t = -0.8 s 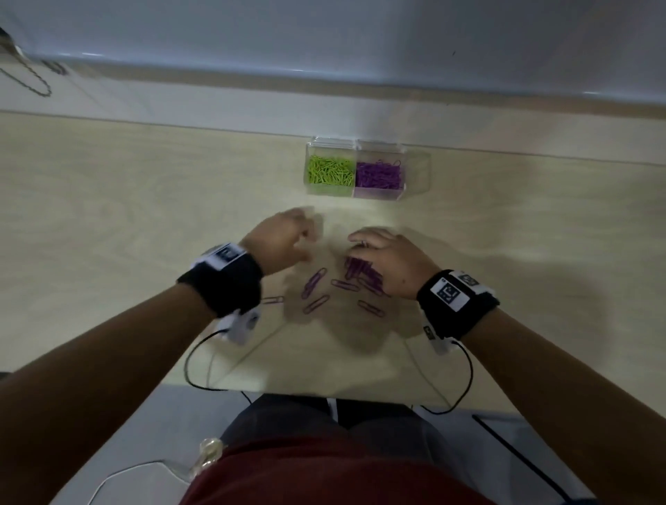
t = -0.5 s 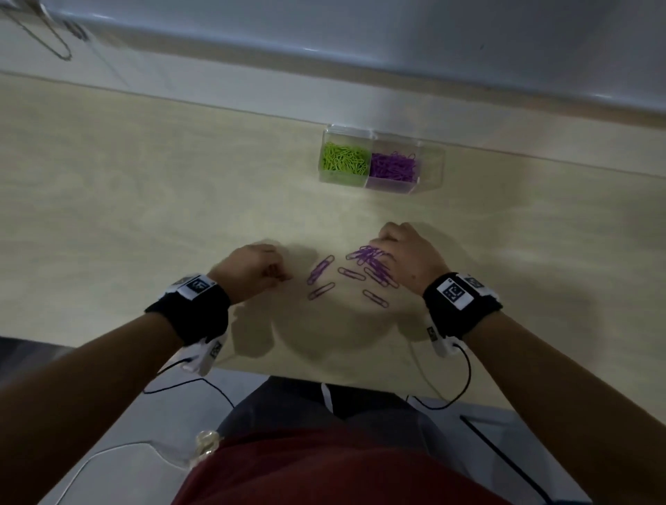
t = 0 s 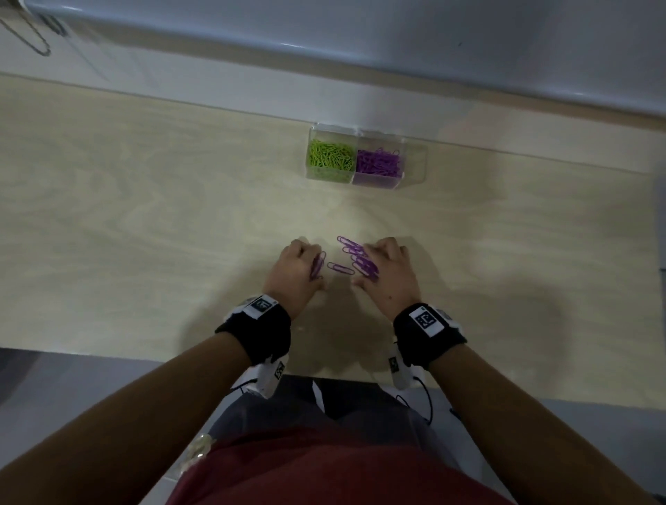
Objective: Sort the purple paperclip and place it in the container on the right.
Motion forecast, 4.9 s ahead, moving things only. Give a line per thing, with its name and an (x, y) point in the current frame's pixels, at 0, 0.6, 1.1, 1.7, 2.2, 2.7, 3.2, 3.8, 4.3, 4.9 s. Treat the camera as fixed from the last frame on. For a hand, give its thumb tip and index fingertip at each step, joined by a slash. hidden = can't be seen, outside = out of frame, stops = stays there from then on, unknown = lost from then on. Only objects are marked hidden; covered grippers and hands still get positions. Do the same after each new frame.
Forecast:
bunch of purple paperclips: (364, 264) (359, 260) (391, 141) hidden hidden hidden hidden hidden hidden hidden
small bunch of purple paperclips: hidden (342, 260) (342, 260) (342, 260) (341, 267) (343, 269) (343, 267) (390, 162) hidden hidden
left hand: (326, 287)/(317, 249) (307, 267)/(314, 247) (324, 239)/(330, 229) (384, 177)/(384, 163) (335, 268)/(334, 257) (313, 261)/(315, 242) (314, 267)/(310, 272) (332, 275)/(326, 265) (377, 163)/(378, 139) (314, 107)/(301, 143)
right hand: (351, 280)/(365, 250) (369, 267)/(360, 255) (386, 144)/(386, 145) (388, 231)/(370, 228) (354, 263)/(358, 262) (360, 279)/(359, 273) (364, 278)/(360, 267) (393, 167)/(391, 164) (424, 168)/(421, 160) (398, 126)/(399, 152)

